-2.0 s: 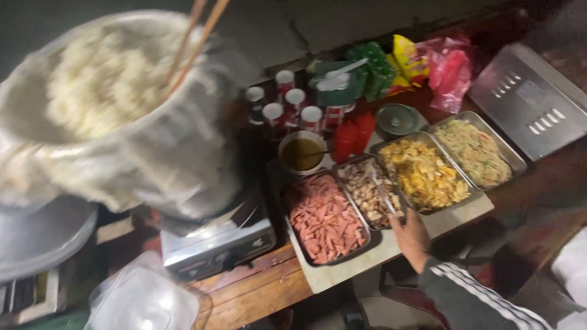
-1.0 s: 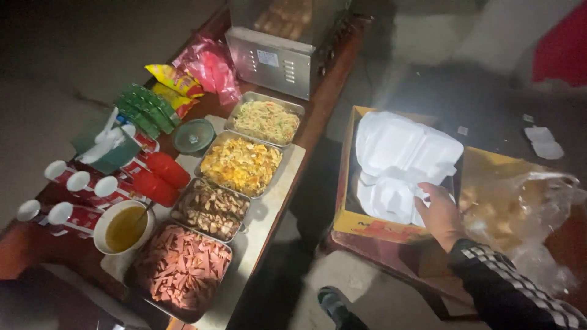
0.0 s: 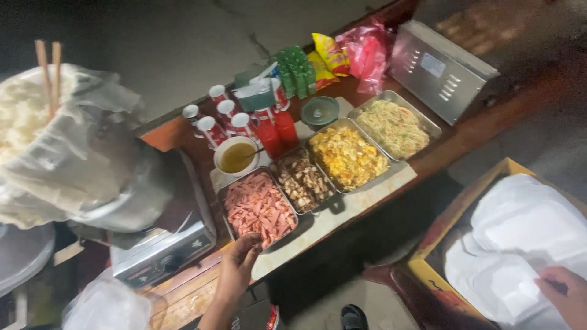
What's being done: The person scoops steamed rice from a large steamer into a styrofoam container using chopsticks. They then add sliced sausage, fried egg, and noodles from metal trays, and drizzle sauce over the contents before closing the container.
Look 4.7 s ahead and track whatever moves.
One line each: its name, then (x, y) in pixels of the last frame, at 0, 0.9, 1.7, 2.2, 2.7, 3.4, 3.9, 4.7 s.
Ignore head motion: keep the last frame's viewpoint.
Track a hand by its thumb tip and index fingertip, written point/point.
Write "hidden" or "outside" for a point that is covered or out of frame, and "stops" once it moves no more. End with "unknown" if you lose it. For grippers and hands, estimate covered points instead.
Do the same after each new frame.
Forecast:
white styrofoam clamshell container: (503, 288) (426, 255) hidden hidden hidden outside outside outside
pair of long wooden chopsticks: (50, 78) (50, 78) (50, 78) (50, 78) (50, 82) (51, 87) (8, 73) outside
small round glass lid with teal knob: (320, 112) (320, 112) (320, 112) (323, 100) (356, 83) hidden hidden hidden
left hand: (258, 246)/(261, 239) (300, 239)/(304, 224) unknown
right hand: (535, 279)/(536, 274) (441, 229)/(431, 221) (289, 133)/(289, 126) (333, 114)/(329, 108) (332, 65)/(329, 59) (13, 82)/(42, 103) outside outside

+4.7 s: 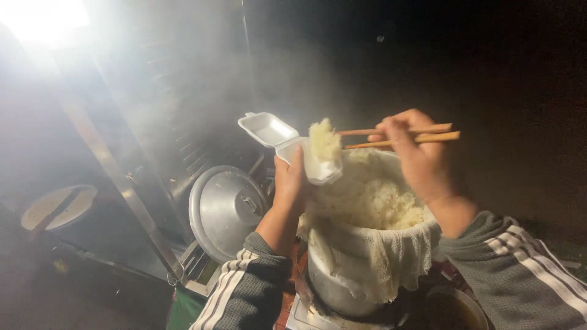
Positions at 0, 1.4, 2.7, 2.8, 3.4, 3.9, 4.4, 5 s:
white styrofoam clamshell container: (290, 145) (287, 150) (281, 161) (289, 157) (285, 164) (277, 165) (282, 158) (287, 162)
pair of long wooden chopsticks: (399, 138) (376, 175) (409, 145) (391, 149) (435, 160) (436, 146) (435, 133) (465, 170)
left hand: (306, 145)/(290, 149) (291, 147)/(297, 146) (273, 154)/(285, 150) (271, 151)/(304, 148) (278, 157)/(285, 161) (265, 156)/(277, 159) (287, 156)/(285, 150) (269, 158)/(297, 152)
right hand: (392, 119)/(389, 128) (362, 165)/(355, 163) (436, 124)/(422, 139) (410, 126)/(399, 139) (437, 136)/(431, 151) (461, 124)/(446, 140) (458, 107)/(441, 121) (468, 149)/(460, 164)

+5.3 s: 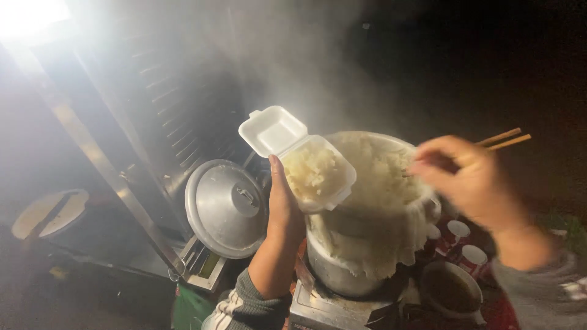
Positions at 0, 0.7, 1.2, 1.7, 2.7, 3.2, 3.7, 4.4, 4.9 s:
white styrofoam clamshell container: (294, 154) (326, 188) (379, 234) outside outside outside outside outside outside
metal spoon: hidden hidden hidden hidden (443, 293) outside outside (471, 302) (471, 302)
left hand: (270, 158)/(298, 147) (338, 194)/(328, 180) (350, 252)/(367, 250) outside outside outside outside outside outside
right hand: (409, 176)/(411, 172) (364, 219)/(362, 195) (488, 262)/(471, 246) (503, 320)/(500, 320) (486, 312)/(475, 310) outside outside outside outside

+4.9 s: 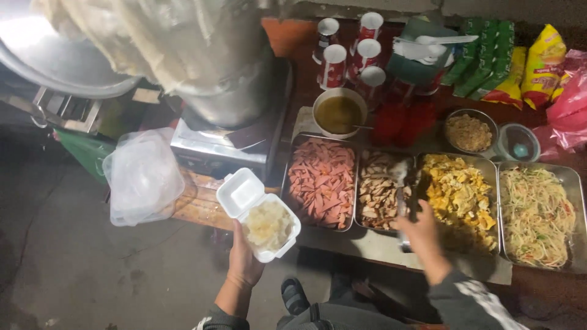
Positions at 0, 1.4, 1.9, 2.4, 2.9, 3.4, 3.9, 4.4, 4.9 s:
white styrofoam clamshell container: (257, 212) (245, 207) (236, 209) (233, 209) (241, 202) (231, 206) (228, 208) (240, 202) (253, 205)
metal tongs with black grips: (403, 206) (302, 232) (359, 216) (359, 212) (286, 227) (355, 218) (346, 218) (306, 210) (418, 210)
left hand: (235, 220)/(259, 209) (232, 215)/(256, 206) (223, 217)/(246, 209) (218, 218)/(245, 209) (226, 210)/(254, 199) (242, 221)/(244, 209) (218, 217)/(242, 209) (223, 214)/(249, 202) (233, 206)/(264, 201)
right hand: (397, 218)/(420, 197) (325, 259)/(318, 227) (372, 229)/(369, 212) (377, 223)/(373, 210) (313, 240)/(307, 219) (363, 225)/(363, 210) (364, 230)/(356, 215) (337, 227)/(327, 210) (424, 225)/(429, 214)

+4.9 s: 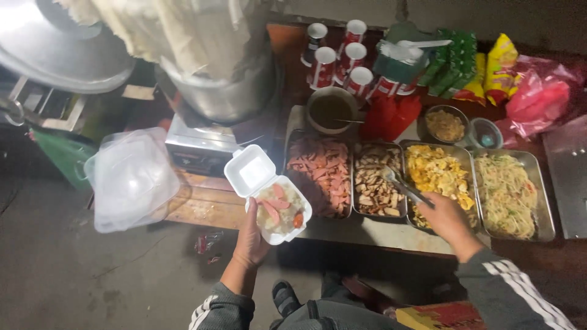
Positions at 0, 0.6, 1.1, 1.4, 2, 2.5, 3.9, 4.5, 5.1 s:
white styrofoam clamshell container: (266, 191) (302, 178) (305, 171) (296, 176) (306, 170) (305, 168) (309, 168) (318, 167) (312, 160)
metal tongs with black grips: (413, 192) (422, 184) (384, 186) (430, 208) (427, 200) (386, 204) (381, 201) (378, 190) (396, 178)
left hand: (249, 191)/(274, 188) (288, 180)/(309, 177) (284, 173)/(309, 168) (272, 178)/(303, 169) (284, 173)/(311, 167) (284, 171)/(313, 165) (324, 181)/(315, 167) (328, 186)/(326, 168) (286, 161)/(315, 160)
right hand: (420, 205)/(422, 196) (446, 206)/(436, 189) (419, 210)/(406, 192) (445, 223)/(441, 214) (449, 220)/(441, 205) (421, 225)/(409, 206) (408, 217)/(396, 201) (407, 209)/(395, 193) (396, 205)/(408, 184)

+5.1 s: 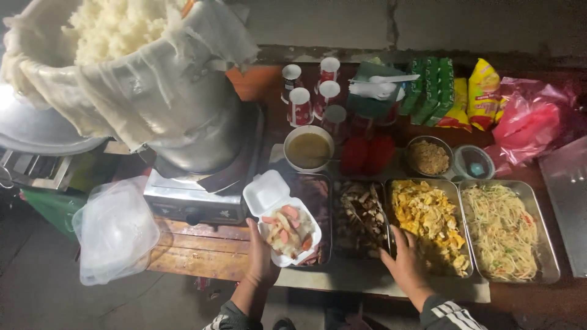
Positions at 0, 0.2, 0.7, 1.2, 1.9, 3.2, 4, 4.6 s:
white styrofoam clamshell container: (280, 213) (282, 209) (285, 213) (284, 211) (290, 212) (304, 197) (293, 205) (304, 206)
metal tongs with black grips: (379, 220) (366, 219) (366, 219) (366, 219) (366, 219) (366, 219) (366, 219) (448, 204)
red squeeze bottle: (380, 154) (380, 154) (384, 152) (435, 156) (340, 192) (400, 141) (383, 159) (383, 159)
left hand: (250, 219)/(286, 211) (253, 215)/(286, 206) (250, 219)/(288, 205) (267, 214)/(293, 213) (267, 207)/(301, 209) (273, 195)/(314, 192) (266, 209)/(302, 197) (277, 207)/(308, 196)
right hand: (381, 249)/(393, 225) (372, 209)/(383, 179) (382, 153)/(381, 151) (440, 166)/(444, 150) (307, 232)/(326, 181) (386, 135)/(391, 143) (390, 207)/(401, 185) (457, 223)/(459, 214)

